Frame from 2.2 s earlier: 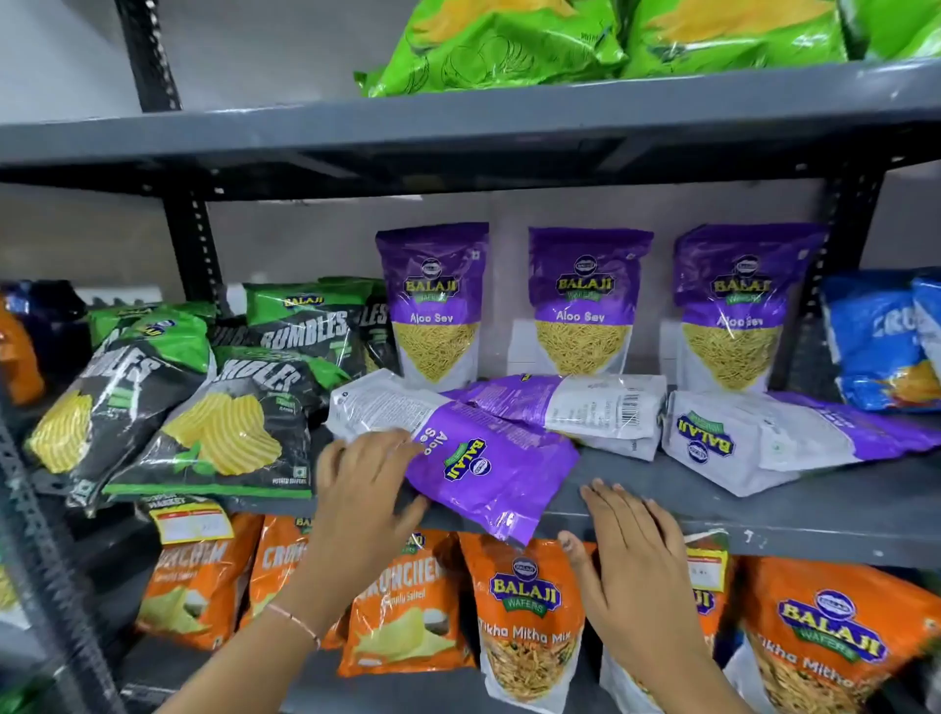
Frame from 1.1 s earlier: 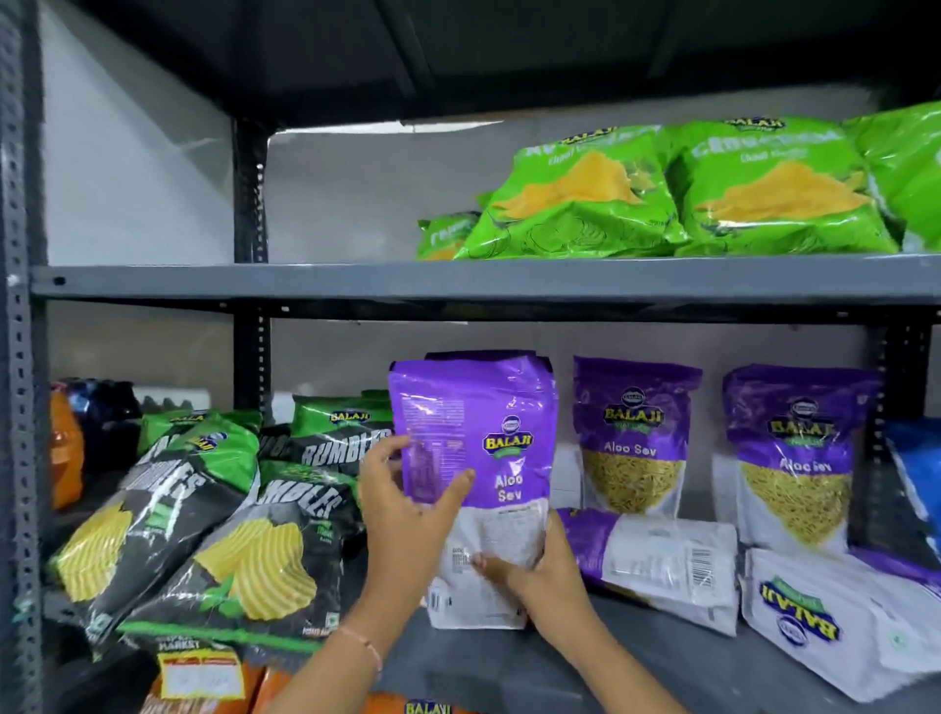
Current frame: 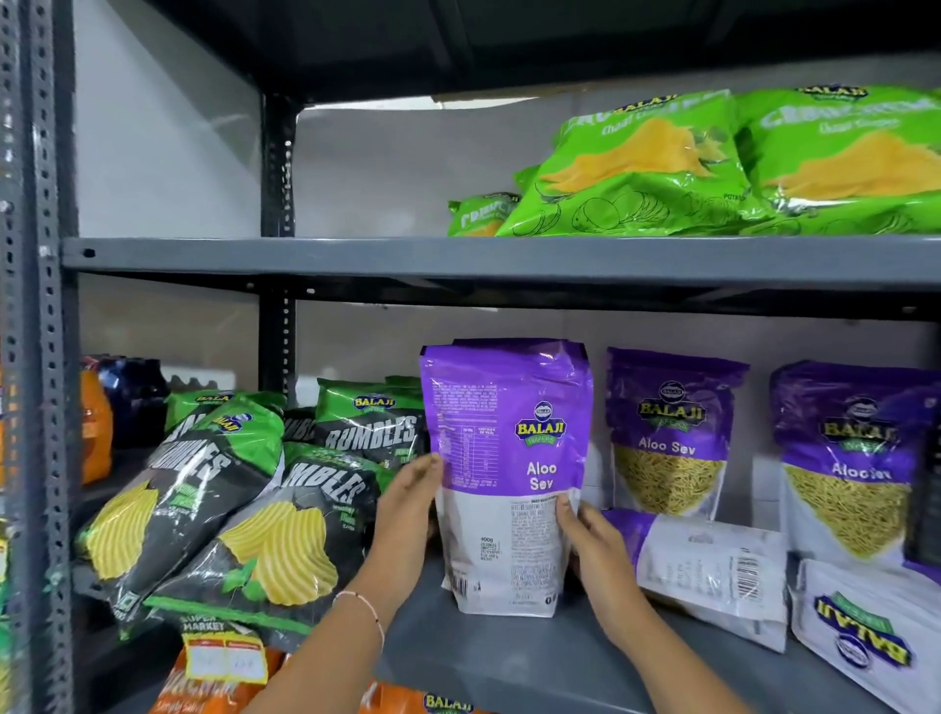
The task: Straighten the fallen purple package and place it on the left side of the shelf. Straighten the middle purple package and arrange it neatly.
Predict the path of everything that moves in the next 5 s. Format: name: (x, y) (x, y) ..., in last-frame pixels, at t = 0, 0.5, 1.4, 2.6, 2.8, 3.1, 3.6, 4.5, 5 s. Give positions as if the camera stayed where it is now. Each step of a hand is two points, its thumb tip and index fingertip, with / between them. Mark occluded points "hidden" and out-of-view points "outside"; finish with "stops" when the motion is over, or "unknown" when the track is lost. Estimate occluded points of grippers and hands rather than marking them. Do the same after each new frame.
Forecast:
purple Aloo Sev pouch: (506, 480) (505, 481) (490, 471) (508, 500) stops
purple Aloo Sev pouch: (691, 568) (691, 568) (691, 568) (691, 568) (691, 568) (676, 567) (702, 499) (692, 496) (715, 506)
left hand: (446, 466)/(453, 466) (485, 530)/(444, 541) (440, 510)/(449, 500) (505, 643)/(481, 574) (676, 679)/(664, 653) (705, 579)/(682, 577) (674, 570)/(644, 498) (613, 546)/(619, 548) (689, 555)/(677, 557)
right hand: (554, 505)/(539, 502) (533, 513)/(532, 514) (510, 568)/(545, 499) (631, 503)/(626, 496) (695, 503)/(701, 520) (680, 516)/(706, 526) (706, 548)/(766, 524) (757, 584)/(739, 574) (790, 543)/(763, 569)

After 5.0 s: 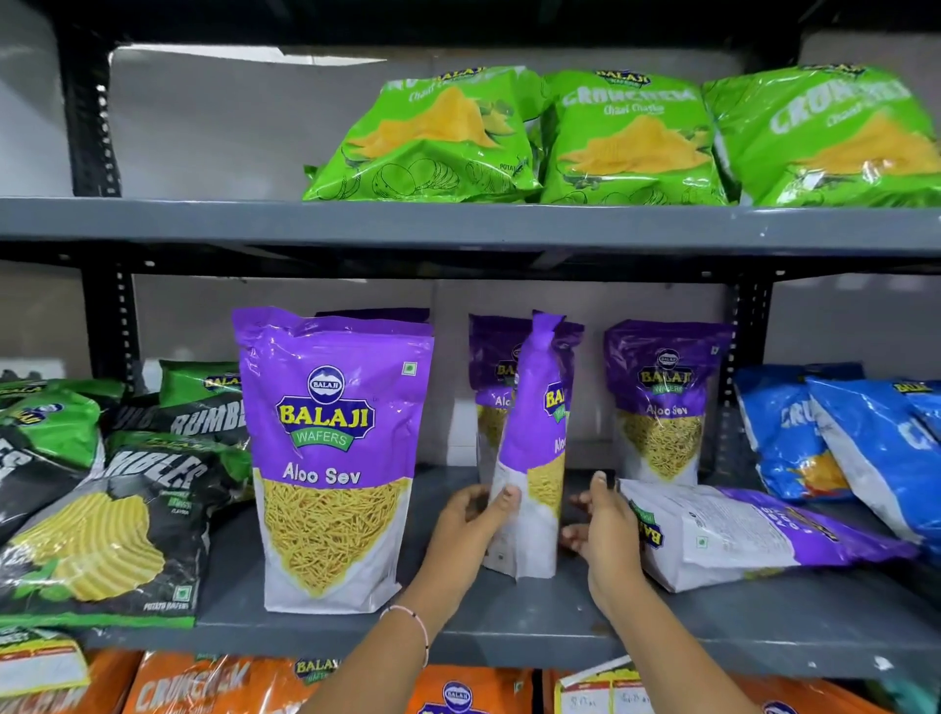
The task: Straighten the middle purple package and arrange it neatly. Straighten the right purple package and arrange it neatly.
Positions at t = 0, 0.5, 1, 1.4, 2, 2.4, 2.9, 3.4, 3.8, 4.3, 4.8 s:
purple Aloo Sev pouch: (532, 449) (526, 435) (520, 433) (529, 446) (539, 455) (545, 463) stops
purple Aloo Sev pouch: (757, 533) (757, 533) (757, 533) (757, 533) (757, 533) (757, 533) (763, 533) (753, 477) (733, 450) (721, 445) (699, 438)
left hand: (511, 493)/(506, 497) (489, 490)/(487, 476) (504, 490)/(478, 481) (527, 525)/(489, 501) (530, 552)/(480, 518) (538, 564)/(473, 506) (729, 538)/(701, 495) (771, 613)/(730, 528) (729, 529)/(680, 504) (690, 514)/(675, 509) (661, 501)/(652, 486)
right hand: (598, 473)/(577, 498) (536, 482)/(580, 460) (529, 489)/(590, 465) (531, 537)/(556, 497) (549, 561)/(567, 509) (629, 566)/(648, 542) (802, 536)/(800, 550) (820, 442)/(797, 437) (799, 469)/(768, 468) (791, 471)/(759, 490) (730, 496)/(768, 463)

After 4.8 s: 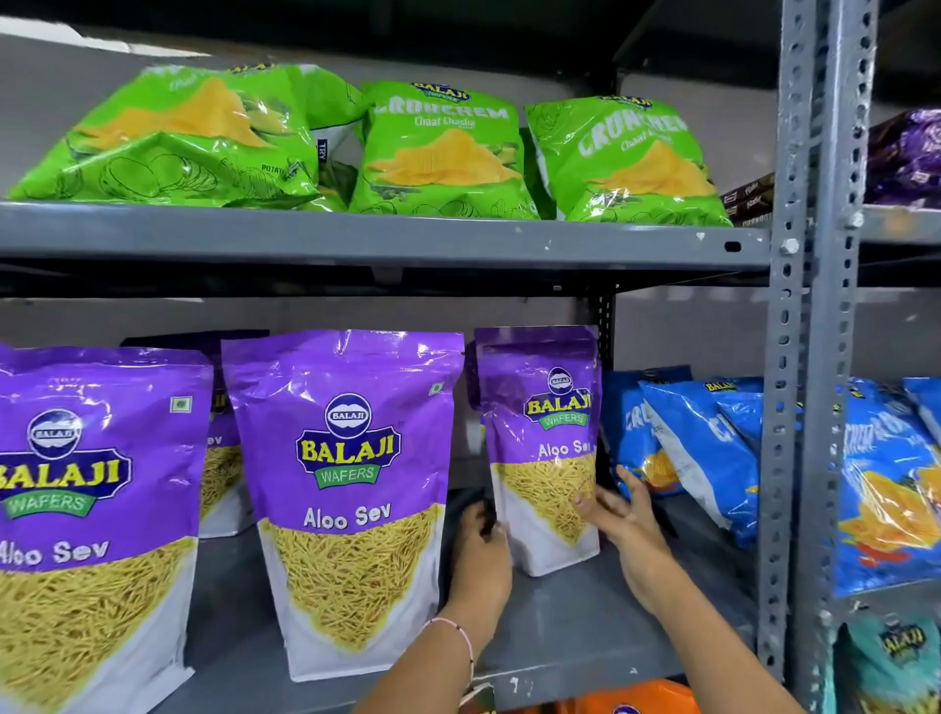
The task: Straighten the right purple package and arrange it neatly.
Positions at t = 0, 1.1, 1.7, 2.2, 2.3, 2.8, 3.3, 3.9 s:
purple Aloo Sev pouch: (73, 542) (73, 542) (73, 542) (73, 542) (73, 542) (73, 530) (45, 545) (45, 545)
purple Aloo Sev pouch: (348, 502) (348, 502) (348, 502) (348, 502) (348, 502) (339, 504) (329, 509) (329, 509)
purple Aloo Sev pouch: (541, 449) (571, 473) (577, 475) (573, 482) (573, 482) (573, 482) (573, 482) (565, 470)
left hand: (507, 519)/(499, 504) (574, 570)/(520, 547) (577, 585)/(523, 557) (154, 700)/outside (136, 675)/outside (184, 655)/outside (260, 694)/(103, 591) (349, 660)/(232, 570)
right hand: (568, 505)/(607, 467) (588, 572)/(593, 520) (595, 574)/(600, 514) (552, 540)/(567, 507) (458, 567)/(461, 533) (320, 649)/(412, 503) (485, 606)/(591, 552) (497, 610)/(620, 537)

